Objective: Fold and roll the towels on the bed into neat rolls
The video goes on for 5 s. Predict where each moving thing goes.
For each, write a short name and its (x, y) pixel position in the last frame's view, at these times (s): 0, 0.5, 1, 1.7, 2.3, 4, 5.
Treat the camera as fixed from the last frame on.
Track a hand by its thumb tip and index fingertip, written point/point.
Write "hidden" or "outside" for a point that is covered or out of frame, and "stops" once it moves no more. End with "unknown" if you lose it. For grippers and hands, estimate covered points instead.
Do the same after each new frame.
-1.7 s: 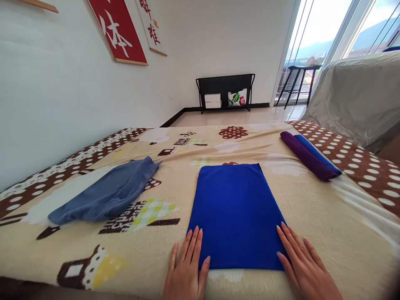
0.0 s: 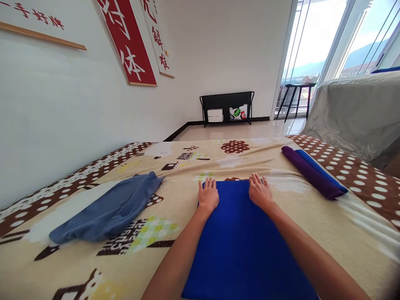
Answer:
left hand: (220, 190)/(217, 181) (225, 190)/(219, 182) (231, 209)/(231, 196) (225, 278)/(238, 248) outside/(204, 287) unknown
right hand: (243, 191)/(245, 180) (238, 191)/(240, 181) (241, 210)/(238, 198) (272, 283)/(256, 252) outside/(289, 288) unknown

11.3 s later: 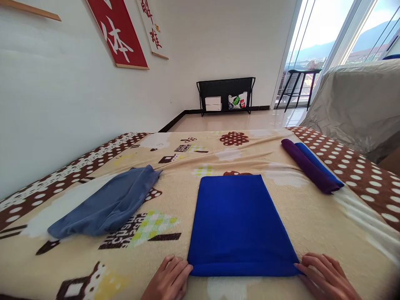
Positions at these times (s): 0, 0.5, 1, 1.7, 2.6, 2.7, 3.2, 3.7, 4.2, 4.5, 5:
bright blue towel: (236, 223) (237, 218) (239, 215) (239, 216) (236, 216) (236, 216) (237, 217) (237, 216) (237, 216) (237, 215) (236, 211)
left hand: (182, 273)/(194, 269) (187, 257)/(192, 249) (213, 263)/(223, 253) (226, 256)/(232, 240) (203, 245)/(209, 226) (196, 246)/(202, 229) (192, 250)/(193, 252) (213, 241)/(215, 221) (192, 256)/(205, 247) (189, 257)/(201, 249) (216, 244)/(226, 234)
right hand: (307, 278)/(297, 267) (296, 257)/(292, 249) (273, 269)/(261, 254) (249, 259)/(242, 238) (274, 252)/(267, 228) (282, 254)/(274, 231) (291, 253)/(293, 250) (261, 242)/(258, 219) (305, 267)/(285, 251) (293, 260)/(284, 247) (266, 242)/(255, 235)

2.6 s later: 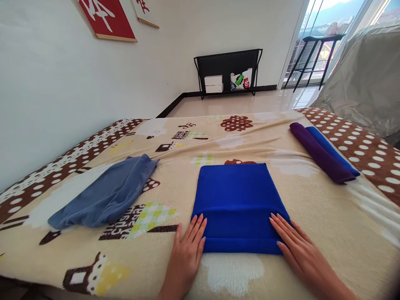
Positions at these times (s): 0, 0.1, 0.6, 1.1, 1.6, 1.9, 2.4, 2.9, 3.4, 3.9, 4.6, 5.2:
left hand: (202, 238)/(208, 220) (195, 239)/(201, 222) (190, 243)/(192, 244) (212, 234)/(215, 214) (190, 252)/(204, 242) (187, 252)/(199, 244) (216, 238)/(226, 228) (230, 238)/(234, 220) (233, 227)/(236, 209) (230, 222)/(236, 204) (191, 240)/(203, 230) (184, 245)/(194, 236)
right hand: (277, 244)/(271, 221) (286, 247)/(278, 225) (295, 246)/(297, 243) (264, 235)/(261, 213) (309, 260)/(290, 245) (297, 253)/(288, 240) (269, 237)/(258, 229) (248, 237)/(238, 222) (248, 224)/(240, 208) (249, 220)/(241, 204) (291, 237)/(284, 228) (297, 240)/(291, 233)

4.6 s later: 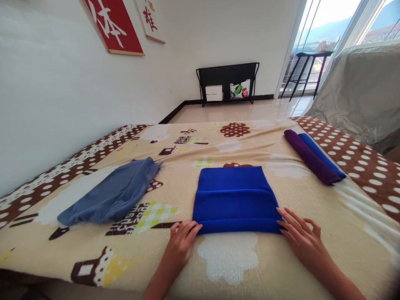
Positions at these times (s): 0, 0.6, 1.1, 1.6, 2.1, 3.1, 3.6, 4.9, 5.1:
bright blue towel: (236, 200) (235, 207) (237, 216) (237, 214) (236, 214) (238, 214) (238, 222) stops
left hand: (191, 234)/(202, 226) (185, 239)/(195, 230) (231, 248)/(239, 232) (230, 239)/(234, 220) (232, 229)/(234, 214) (192, 243)/(204, 232) (202, 244)/(213, 233) (217, 221)/(212, 205) (221, 220)/(221, 205)
right hand: (282, 232)/(277, 224) (288, 235)/(283, 229) (252, 251)/(241, 236) (247, 237)/(241, 222) (247, 229)/(240, 215) (288, 243)/(282, 232) (277, 242)/(267, 231) (256, 219)/(257, 204) (251, 220)/(247, 206)

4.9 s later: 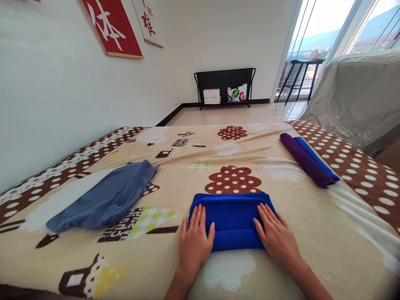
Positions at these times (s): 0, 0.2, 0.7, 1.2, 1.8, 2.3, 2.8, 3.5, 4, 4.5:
bright blue towel: (234, 223) (234, 222) (233, 221) (233, 222) (231, 217) (232, 213) stops
left hand: (214, 224)/(210, 207) (218, 223)/(218, 208) (208, 209)/(200, 196) (188, 253)/(200, 239) (192, 228)/(200, 226) (215, 220)/(213, 204) (214, 211)/(211, 196) (191, 227)/(202, 217) (228, 220)/(233, 204) (209, 220)/(208, 202)
right hand: (253, 222)/(255, 206) (248, 222)/(244, 208) (257, 209)/(259, 194) (289, 255)/(278, 239) (270, 221)/(269, 225) (253, 216)/(254, 201) (251, 211)/(250, 195) (274, 220)/(268, 214) (241, 221)/(231, 204) (259, 217)/(254, 198)

